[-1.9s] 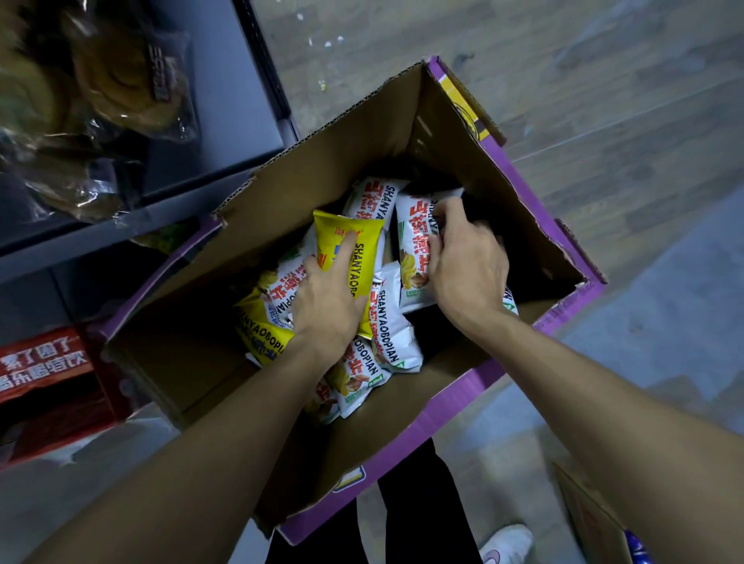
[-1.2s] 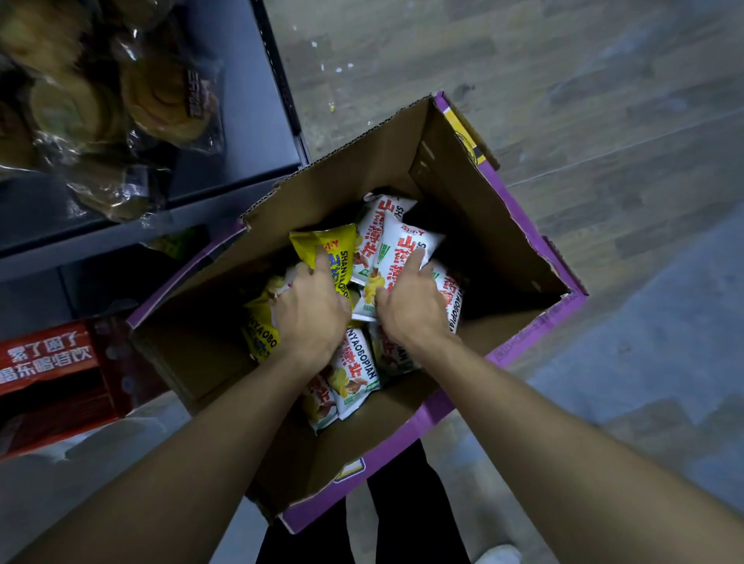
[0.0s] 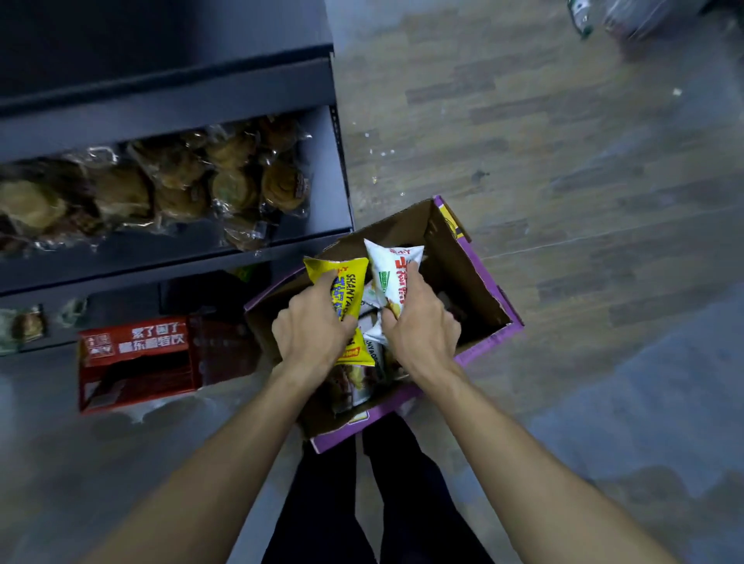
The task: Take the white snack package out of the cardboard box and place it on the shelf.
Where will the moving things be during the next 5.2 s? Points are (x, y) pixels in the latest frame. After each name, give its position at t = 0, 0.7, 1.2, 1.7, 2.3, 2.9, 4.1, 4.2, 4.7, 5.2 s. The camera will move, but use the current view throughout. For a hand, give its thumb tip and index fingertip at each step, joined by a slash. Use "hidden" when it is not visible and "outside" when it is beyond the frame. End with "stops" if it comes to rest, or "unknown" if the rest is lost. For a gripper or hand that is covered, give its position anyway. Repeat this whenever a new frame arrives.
yellow snack package: (343, 308) outside hidden hidden hidden hidden hidden hidden hidden hidden
white snack package: (393, 285) (90, 360) hidden hidden hidden hidden hidden hidden hidden hidden
left hand: (354, 310)/(336, 267) outside unknown
right hand: (386, 307)/(415, 257) (55, 422)/(85, 278) unknown

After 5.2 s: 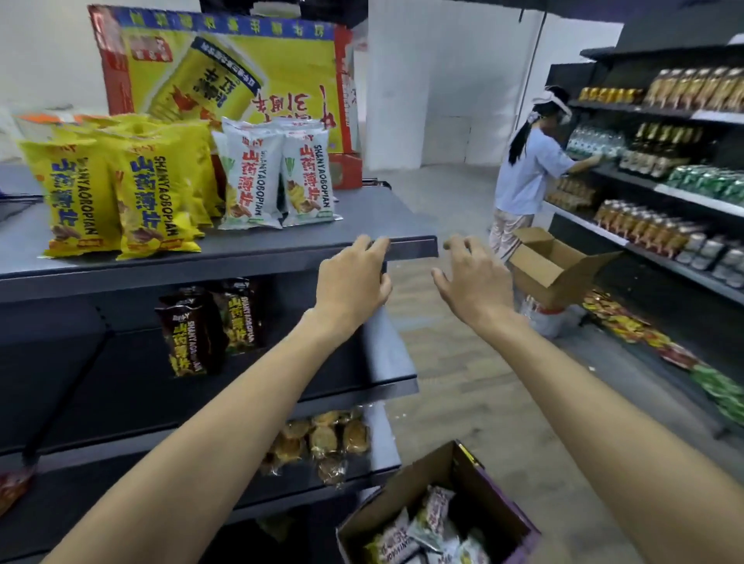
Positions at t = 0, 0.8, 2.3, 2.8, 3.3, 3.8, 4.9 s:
white snack package: (431, 516) (431, 516) (430, 520) (422, 543) (421, 541) (424, 548) (425, 479)
white snack package: (470, 552) (470, 552) (460, 548) (456, 537) (450, 550) (452, 562) (468, 471)
left hand: (382, 272)/(379, 254) (444, 482)/(435, 470) (431, 544)/(431, 501) outside/(421, 518) outside/(421, 518) (430, 563)/(423, 524) (444, 492)/(415, 450)
right hand: (436, 268)/(448, 250) (469, 467)/(479, 458) (464, 543)/(483, 541) (456, 548)/(470, 517) outside/(462, 526) outside/(465, 533) (468, 487)/(472, 438)

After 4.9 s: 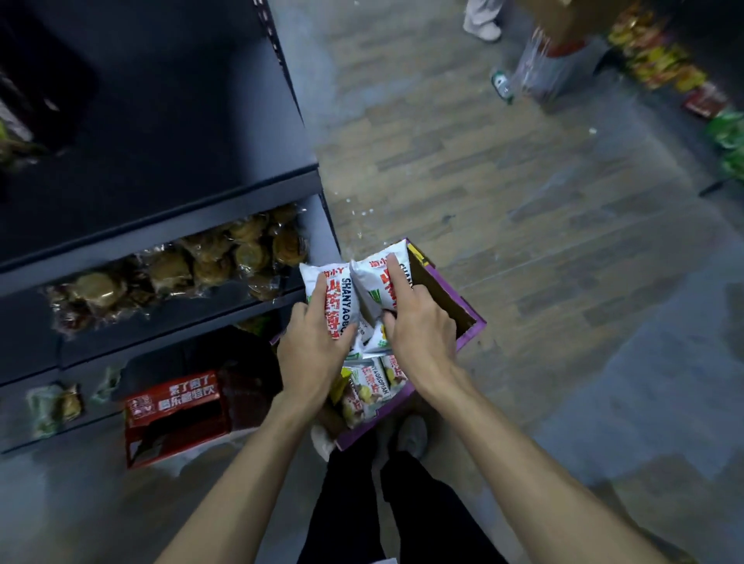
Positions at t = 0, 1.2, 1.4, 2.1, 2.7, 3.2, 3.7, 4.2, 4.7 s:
white snack package: (334, 305) hidden hidden hidden outside outside hidden hidden hidden
white snack package: (385, 293) hidden hidden hidden outside outside outside outside outside

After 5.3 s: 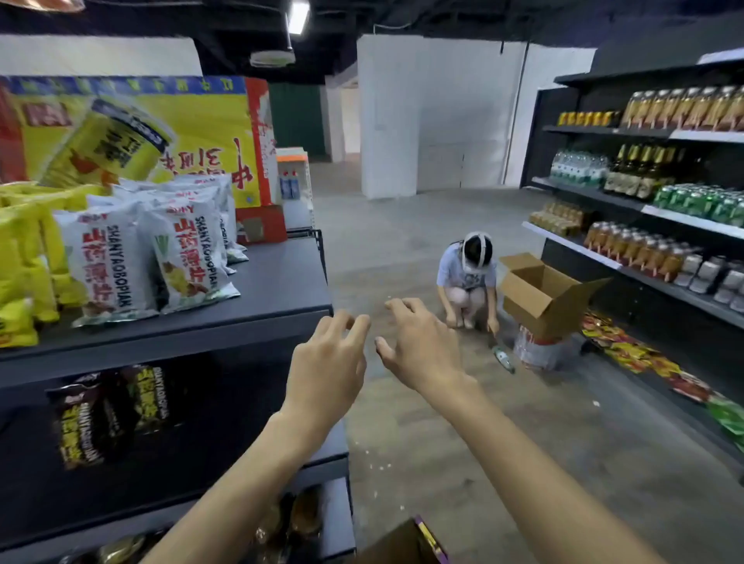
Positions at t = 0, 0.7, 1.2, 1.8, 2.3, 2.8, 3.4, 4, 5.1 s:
left hand: (352, 358)/(358, 332) outside/(359, 558) outside outside outside outside outside outside outside/(138, 526)
right hand: (378, 335)/(388, 306) outside outside outside outside outside outside outside outside/(241, 526)

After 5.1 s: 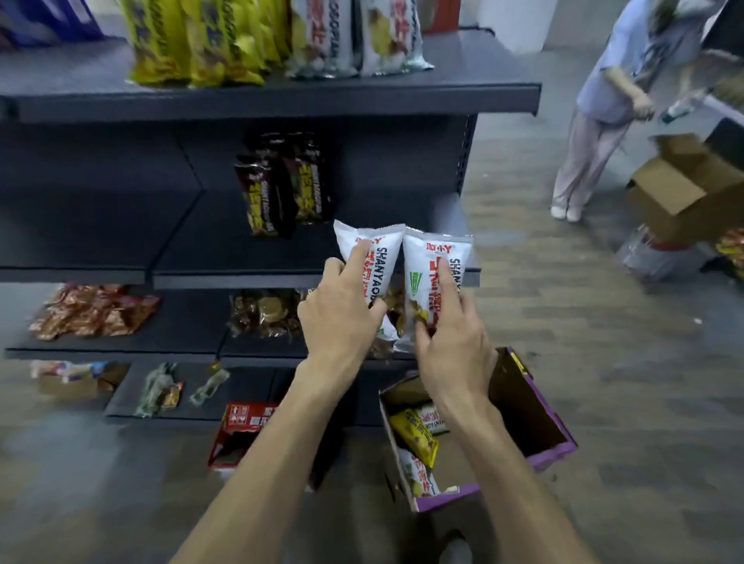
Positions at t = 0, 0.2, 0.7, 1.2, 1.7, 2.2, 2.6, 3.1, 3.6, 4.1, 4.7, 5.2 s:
white snack package: (370, 279) (325, 217) (307, 31) outside (320, 0) (319, 2) stops
white snack package: (435, 287) (400, 225) (393, 32) outside outside (392, 1) stops
left hand: (375, 297)/(365, 241) (332, 240)/(310, 170) (313, 46)/outside (333, 15)/outside (349, 43)/outside (348, 40)/outside (346, 37)/outside (345, 60)/outside (335, 116)/(317, 72) (392, 221)/(376, 223) (429, 406)/(422, 398) (449, 474)/(441, 468)
right hand: (415, 315)/(446, 257) (373, 259)/(410, 190) (376, 57)/outside (382, 11)/outside (366, 33)/outside (365, 31)/outside (370, 31)/outside (368, 45)/outside (376, 66)/(411, 10) (418, 227)/(429, 220) (469, 404)/(478, 396) (454, 452)/(451, 437)

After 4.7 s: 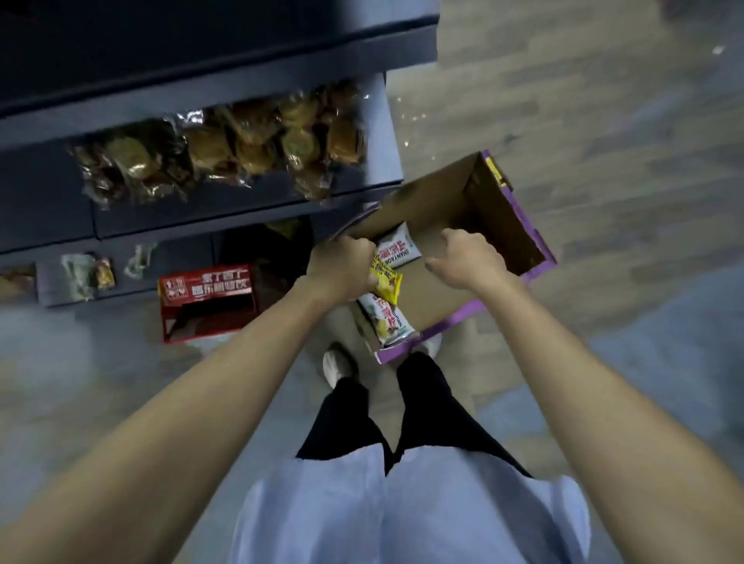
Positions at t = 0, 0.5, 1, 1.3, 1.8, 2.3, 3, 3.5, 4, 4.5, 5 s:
white snack package: (394, 248) (394, 248) (394, 248) (394, 248) (396, 248) (394, 250) (409, 252) (464, 159) hidden hidden hidden
yellow snack package: (384, 279) (384, 279) (362, 272) (390, 269) (454, 250) (457, 253) (454, 241) (535, 167) hidden hidden hidden
left hand: (375, 274)/(366, 263) (411, 322)/(404, 316) (397, 306)/(392, 298) (397, 316)/(391, 308) (392, 260)/(393, 240) (390, 260)/(397, 229) (417, 249)/(399, 220) (476, 166)/(452, 78) unknown
right hand: (428, 259)/(441, 242) (418, 293)/(413, 275) (373, 285)/(365, 253) (401, 278)/(383, 249) (460, 263)/(466, 223) (465, 276)/(466, 229) (450, 247)/(466, 208) (511, 190)/(573, 102) unknown

